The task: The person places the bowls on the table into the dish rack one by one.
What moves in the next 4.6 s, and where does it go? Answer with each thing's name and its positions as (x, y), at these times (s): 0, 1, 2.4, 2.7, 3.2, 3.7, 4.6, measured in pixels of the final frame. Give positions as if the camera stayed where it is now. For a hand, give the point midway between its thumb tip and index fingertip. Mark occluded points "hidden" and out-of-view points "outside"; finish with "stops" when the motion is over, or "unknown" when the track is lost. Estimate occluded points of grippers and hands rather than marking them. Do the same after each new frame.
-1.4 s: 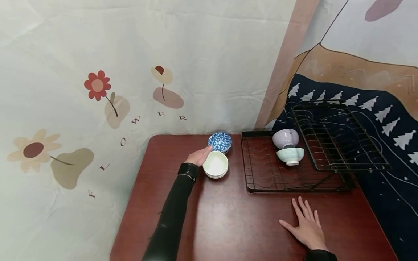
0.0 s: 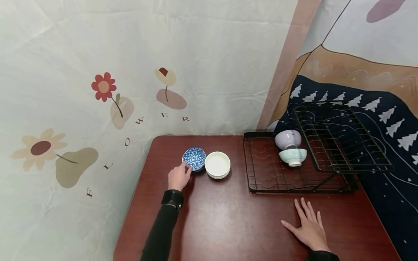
bowl with blue geometric inside and red-patterned outside: (194, 158) (192, 159) (218, 160) (220, 161) (222, 162) (222, 165) (235, 176)
left hand: (191, 168) (182, 158) (210, 156) (213, 158) (214, 159) (214, 160) (229, 172)

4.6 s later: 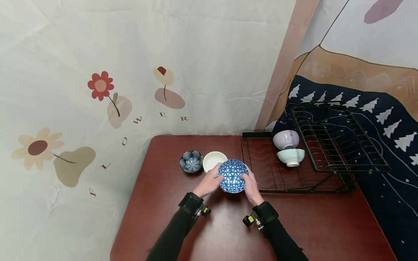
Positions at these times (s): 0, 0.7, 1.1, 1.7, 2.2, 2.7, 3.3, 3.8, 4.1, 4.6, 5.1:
bowl with blue geometric inside and red-patterned outside: (233, 176) (231, 177) (230, 178) (240, 174) (270, 168) (282, 173) (290, 175) (297, 170) (297, 171) (295, 167) (294, 165)
left hand: (227, 172) (225, 171) (226, 171) (210, 168) (186, 186) (186, 192) stops
right hand: (245, 170) (233, 174) (232, 179) (244, 174) (273, 169) (284, 171) (295, 170) (300, 170) (300, 170) (299, 167) (298, 164)

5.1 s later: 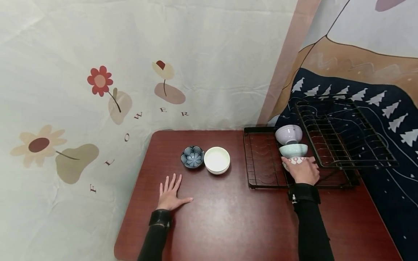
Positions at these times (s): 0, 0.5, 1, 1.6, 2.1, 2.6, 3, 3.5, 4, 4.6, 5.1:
left hand: (187, 188) (187, 188) (187, 188) (187, 188) (187, 188) (188, 188) (187, 188) (187, 188) (187, 186) (186, 161) (183, 160)
right hand: (301, 160) (303, 158) (309, 155) (305, 156) (290, 165) (288, 188) (292, 201) (289, 204) stops

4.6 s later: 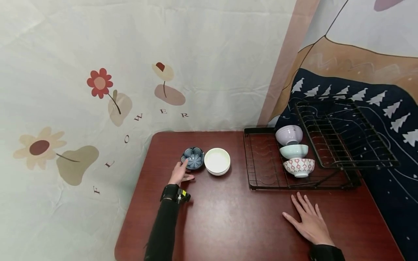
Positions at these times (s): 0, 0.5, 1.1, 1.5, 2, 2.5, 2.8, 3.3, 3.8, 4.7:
dark blue flower-patterned bowl: (193, 158) (188, 158) (198, 157) (223, 168) (227, 171) (227, 171) (230, 172) (238, 177) (240, 178) (247, 178)
left hand: (186, 162) (183, 162) (193, 158) (217, 167) (222, 171) (223, 171) (226, 172) (234, 176) (236, 177) (240, 178)

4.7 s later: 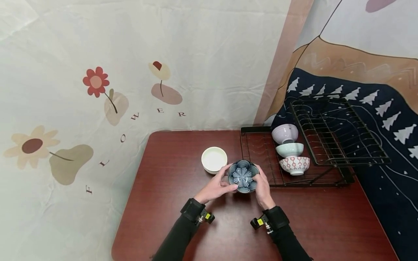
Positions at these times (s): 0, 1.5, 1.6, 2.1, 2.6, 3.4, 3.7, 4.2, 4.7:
dark blue flower-patterned bowl: (244, 176) (261, 163) (263, 159) (269, 147) (260, 141) (260, 142) (259, 141) stops
left hand: (237, 176) (197, 186) stops
right hand: (253, 171) (264, 164) (267, 159) (275, 141) (270, 136) (267, 135) stops

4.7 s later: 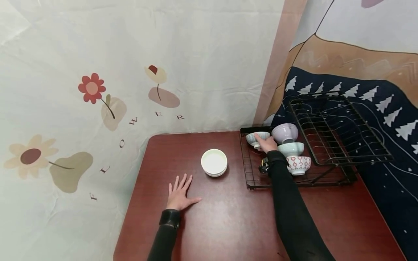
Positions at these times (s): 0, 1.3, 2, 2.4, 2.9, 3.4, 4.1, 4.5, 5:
cream white bowl: (214, 162) (214, 162) (214, 162) (214, 162) (214, 162) (214, 162) (219, 168) (220, 170) (216, 165)
cream white bowl: (214, 174) (214, 174) (214, 174) (214, 174) (214, 174) (214, 174) (220, 181) (221, 184) (224, 179)
right hand: (266, 135) (268, 142) (276, 188) (283, 200) (282, 205) stops

